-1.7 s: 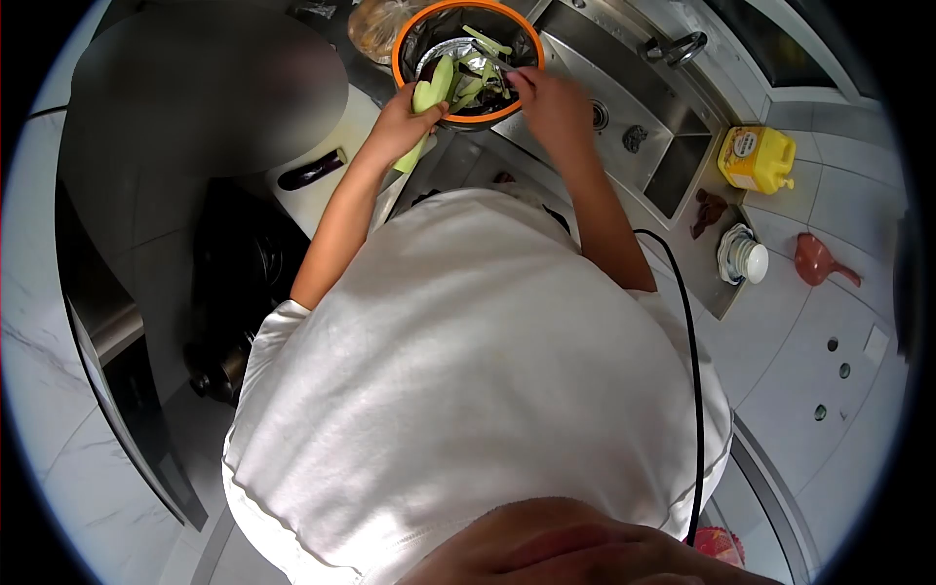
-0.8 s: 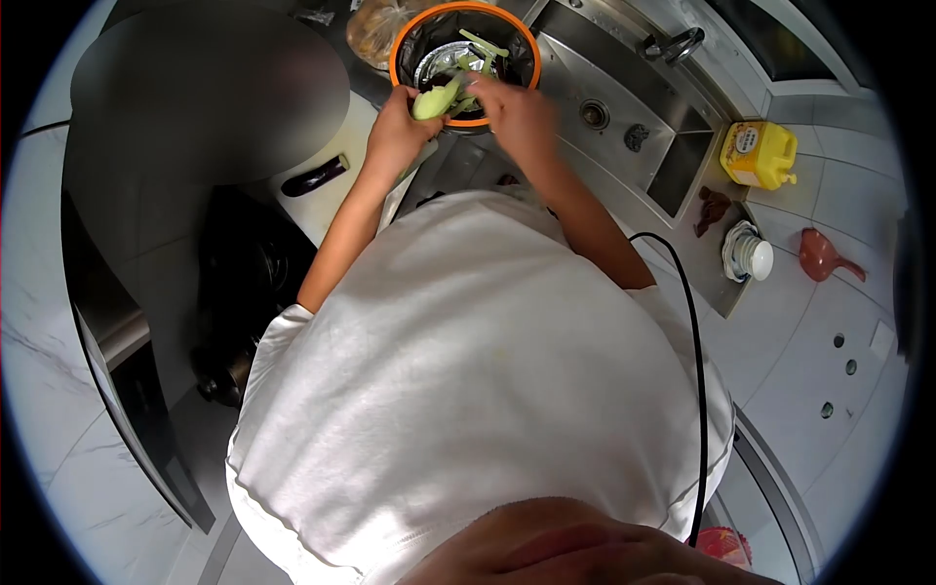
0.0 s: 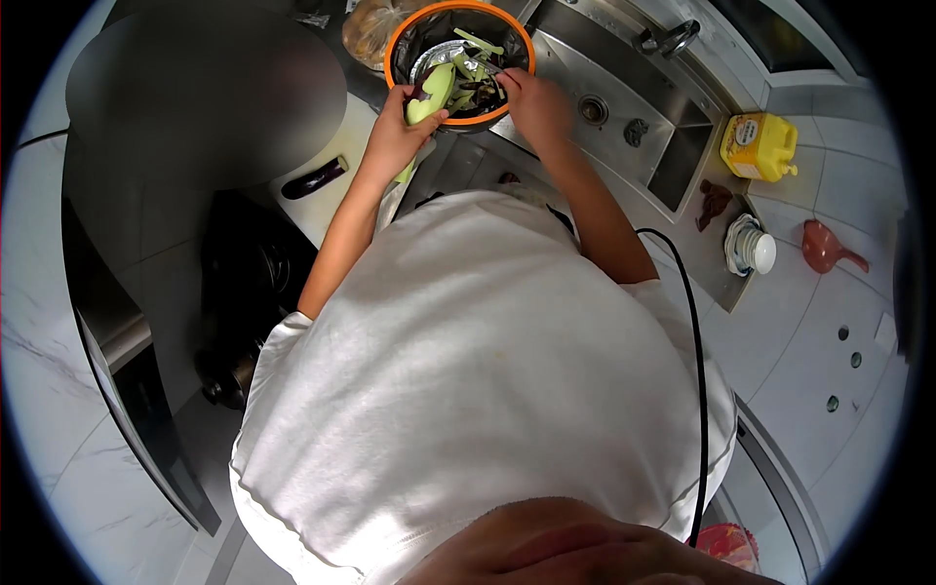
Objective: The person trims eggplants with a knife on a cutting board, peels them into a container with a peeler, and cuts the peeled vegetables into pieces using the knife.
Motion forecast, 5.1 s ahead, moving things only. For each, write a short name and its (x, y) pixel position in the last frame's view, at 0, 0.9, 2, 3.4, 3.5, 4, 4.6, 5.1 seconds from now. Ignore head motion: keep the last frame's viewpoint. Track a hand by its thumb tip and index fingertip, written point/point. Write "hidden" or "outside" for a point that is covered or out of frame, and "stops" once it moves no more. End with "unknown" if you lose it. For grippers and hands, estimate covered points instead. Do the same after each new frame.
metal vegetable peeler: (493, 70) (450, 95) (455, 87) (477, 75) (461, 85) (442, 108) (446, 102) (458, 94)
right hand: (497, 75)/(505, 75) (456, 102)/(462, 91) (458, 105)/(464, 94) (486, 87)/(491, 88) (472, 95)/(473, 93) (450, 120)/(458, 109) (456, 114)/(464, 106) (465, 106)/(472, 103)

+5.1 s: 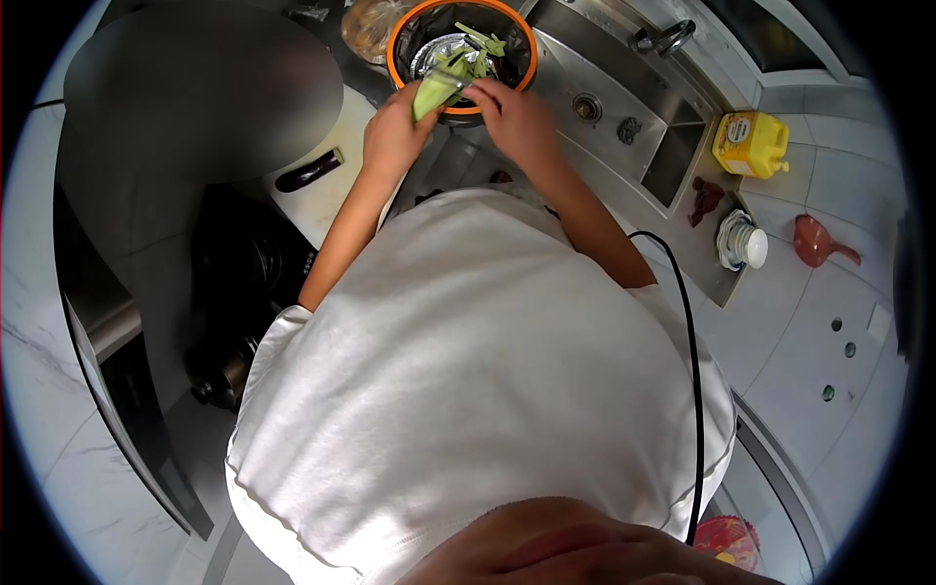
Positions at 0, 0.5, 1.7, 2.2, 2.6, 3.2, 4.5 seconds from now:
slender peeled eggplant: (427, 102) (425, 102) (351, 164) (334, 168) (334, 182) stops
thick eggplant half: (309, 171) (309, 171) (309, 171) (293, 169) (307, 156) (398, 141) (433, 93)
metal vegetable peeler: (462, 83) (473, 70) (506, 72) (379, 123) (377, 133) (431, 101) (487, 69)
left hand: (439, 113)/(426, 91) (428, 116)/(417, 85) (360, 176)/(349, 159) (342, 170)/(328, 156) (316, 166)/(305, 151) (428, 127)/(428, 113) (433, 132)/(412, 105)
right hand: (469, 95)/(476, 92) (485, 79)/(487, 79) (507, 75)/(520, 69) (384, 130)/(386, 113) (384, 145)/(387, 129) (446, 111)/(450, 100) (484, 74)/(493, 68)

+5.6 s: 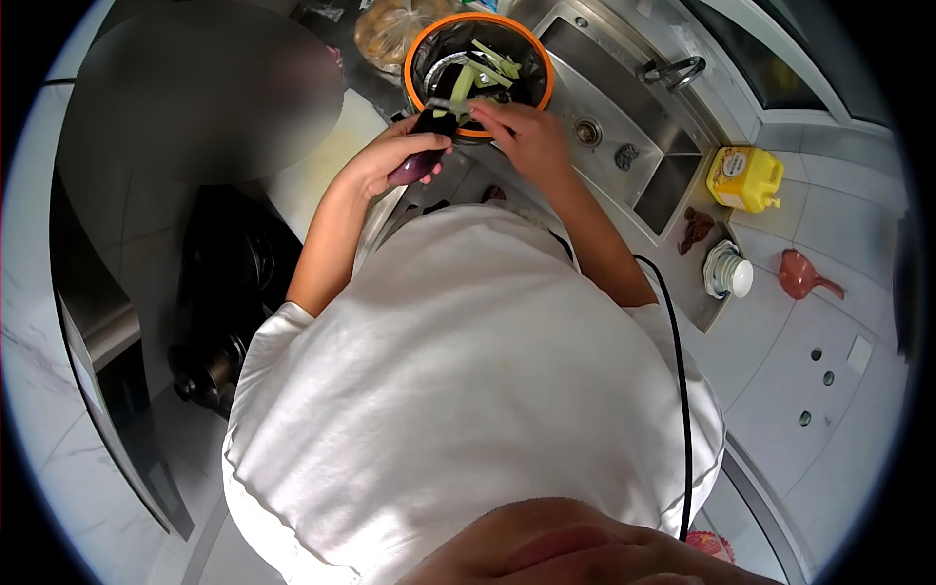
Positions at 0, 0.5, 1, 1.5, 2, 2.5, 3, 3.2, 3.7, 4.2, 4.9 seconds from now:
thick eggplant half: (437, 124) (438, 129) (446, 120) (450, 101) (449, 97) (447, 91) (446, 89) (462, 90) (450, 89) (434, 83) (435, 86)
metal vegetable peeler: (465, 110) (460, 128) (476, 113) (481, 90) (465, 102) (481, 86) (513, 77) (506, 64) (512, 57) (462, 84) (451, 97)
left hand: (446, 137)/(449, 132) (456, 147)/(452, 138) (457, 154)/(447, 136) (457, 134)/(441, 109) (449, 128)/(438, 116) (446, 131)/(426, 103) (434, 134)/(414, 102) (453, 131)/(432, 90) (446, 137)/(435, 102) (426, 124)/(405, 95) (431, 121)/(398, 90)
right hand: (479, 120)/(472, 104) (476, 126)/(468, 105) (495, 120)/(487, 102) (492, 101)/(489, 84) (479, 112)/(477, 99) (491, 97)/(492, 81) (515, 79)/(522, 67) (491, 66)/(492, 65) (490, 65)/(504, 54) (476, 99)/(467, 76) (470, 106)/(457, 85)

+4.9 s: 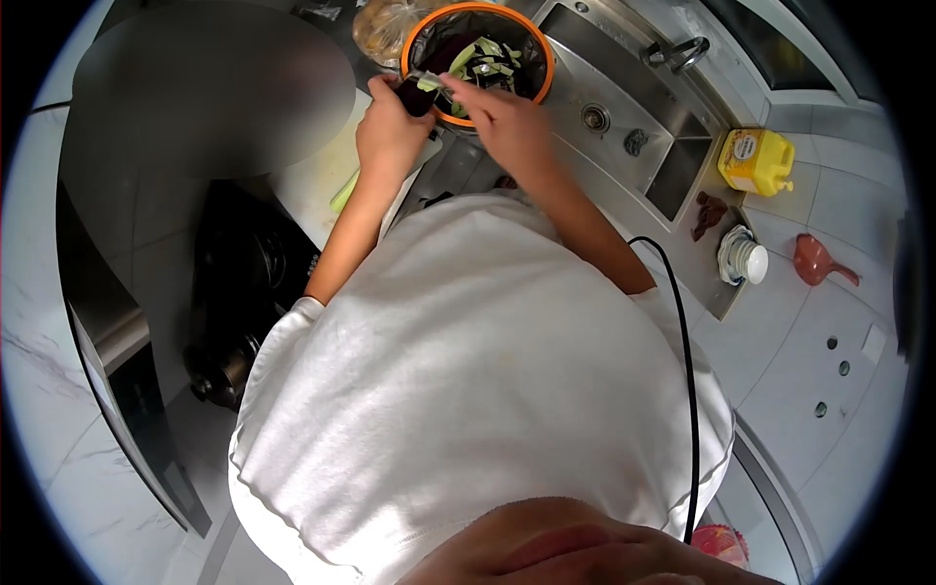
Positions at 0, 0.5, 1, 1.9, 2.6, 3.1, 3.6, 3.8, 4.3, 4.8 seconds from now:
thick eggplant half: (431, 78) (425, 75) (454, 74) (444, 79) (434, 81) (428, 85) (430, 81) (441, 87) (476, 66) (463, 88)
metal vegetable peeler: (446, 88) (510, 61) (495, 25) (468, 76) (465, 69) (443, 94) (518, 61) (493, 50) (484, 62) (474, 75)
left hand: (430, 113)/(395, 84) (415, 110)/(385, 71) (445, 110)/(423, 67) (441, 115)/(429, 95) (435, 117)/(412, 89) (421, 122)/(372, 72) (406, 117)/(389, 82) (419, 114)/(406, 72) (475, 44)/(473, 24) (466, 84)/(461, 46)
right hand: (467, 96)/(451, 75) (520, 72)/(526, 52) (490, 47)/(488, 51) (484, 91)/(471, 71) (472, 89)/(463, 68) (465, 100)/(455, 79) (526, 68)/(527, 53) (498, 63)/(501, 43) (458, 75)/(461, 70) (482, 60)/(475, 67)

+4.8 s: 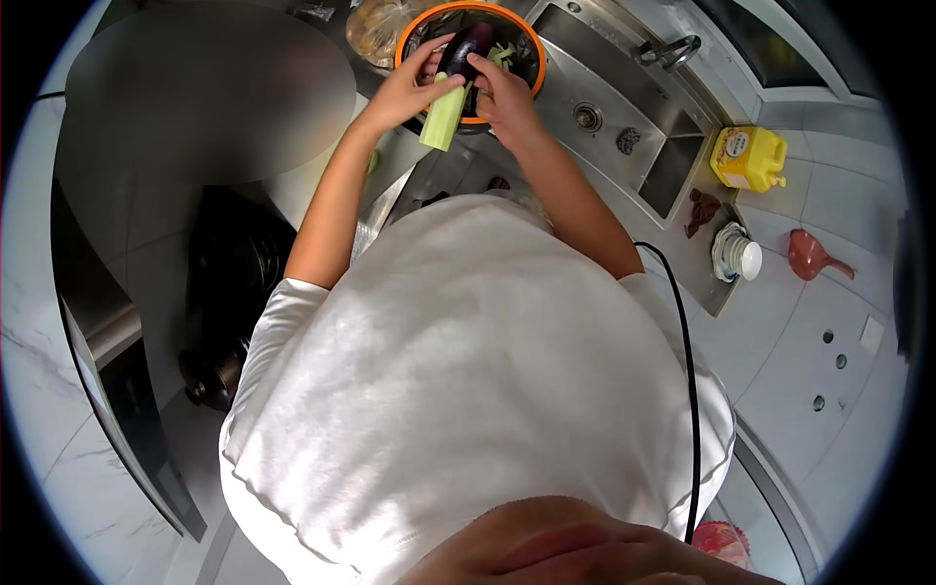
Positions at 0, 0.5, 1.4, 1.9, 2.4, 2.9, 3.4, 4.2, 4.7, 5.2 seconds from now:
thick eggplant half: (455, 85) (425, 99) (420, 107) (418, 107) (420, 109) (420, 99) (413, 101) (419, 115) stops
metal vegetable peeler: (466, 71) (457, 84) (437, 92) (453, 90) (500, 65) (448, 90) (459, 80) (507, 72) (510, 73) (497, 65)
left hand: (458, 81)/(454, 44) (438, 106)/(428, 58) (433, 125)/(424, 89) (436, 121)/(424, 86) (437, 136)/(420, 89) (439, 122)/(427, 93) (430, 123)/(407, 85) (430, 136)/(429, 105) (432, 141)/(421, 112) (441, 132)/(418, 106)
right hand: (474, 57)/(467, 65) (483, 91)/(478, 81) (451, 103)/(455, 92) (468, 101)/(471, 92) (500, 68)/(510, 66) (459, 103)/(466, 94) (471, 90)/(475, 82) (511, 76)/(521, 77) (512, 80)/(519, 82) (498, 75)/(504, 71)

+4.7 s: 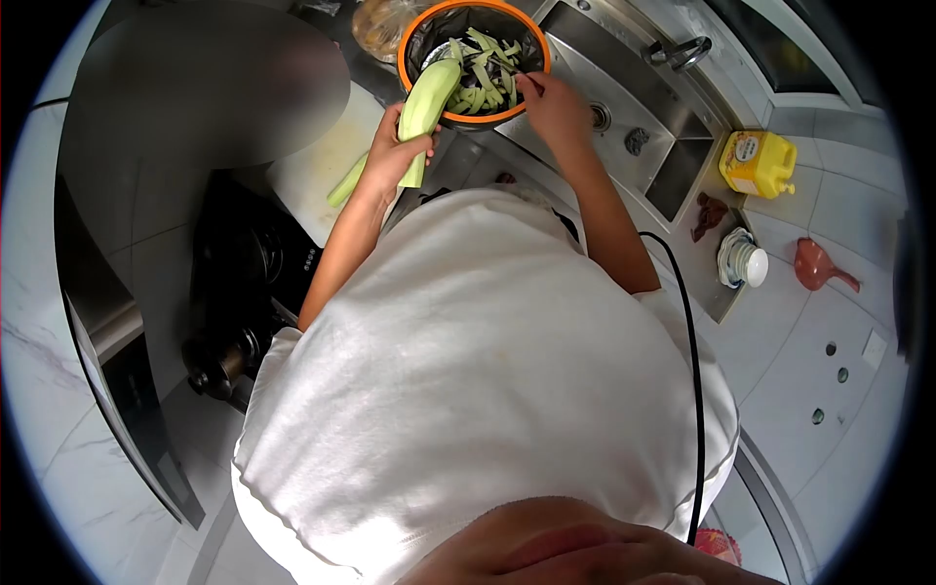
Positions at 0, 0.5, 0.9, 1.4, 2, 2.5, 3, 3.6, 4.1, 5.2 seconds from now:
thick eggplant half: (420, 117) (425, 117) (423, 111) (419, 112) (421, 117) (420, 119) (443, 122) (430, 128) (431, 124) (427, 116)
metal vegetable peeler: (513, 72) (499, 64) (450, 107) (477, 74) (499, 73) (498, 81) (472, 53) (507, 64) (461, 103) (458, 114)
left hand: (432, 140)/(422, 111) (442, 131)/(419, 104) (436, 125)/(412, 101) (432, 127)/(410, 100) (435, 136)/(419, 111) (436, 142)/(423, 116) (455, 133)/(429, 89) (451, 144)/(449, 111) (448, 134)/(450, 107) (443, 128)/(441, 101)
right hand: (515, 79)/(523, 81) (500, 74)/(507, 70) (461, 113)/(468, 106) (486, 84)/(487, 84) (494, 75)/(498, 82) (501, 81)/(507, 90) (472, 73)/(462, 73) (509, 70)/(517, 66) (473, 111)/(476, 102) (468, 121)/(474, 108)

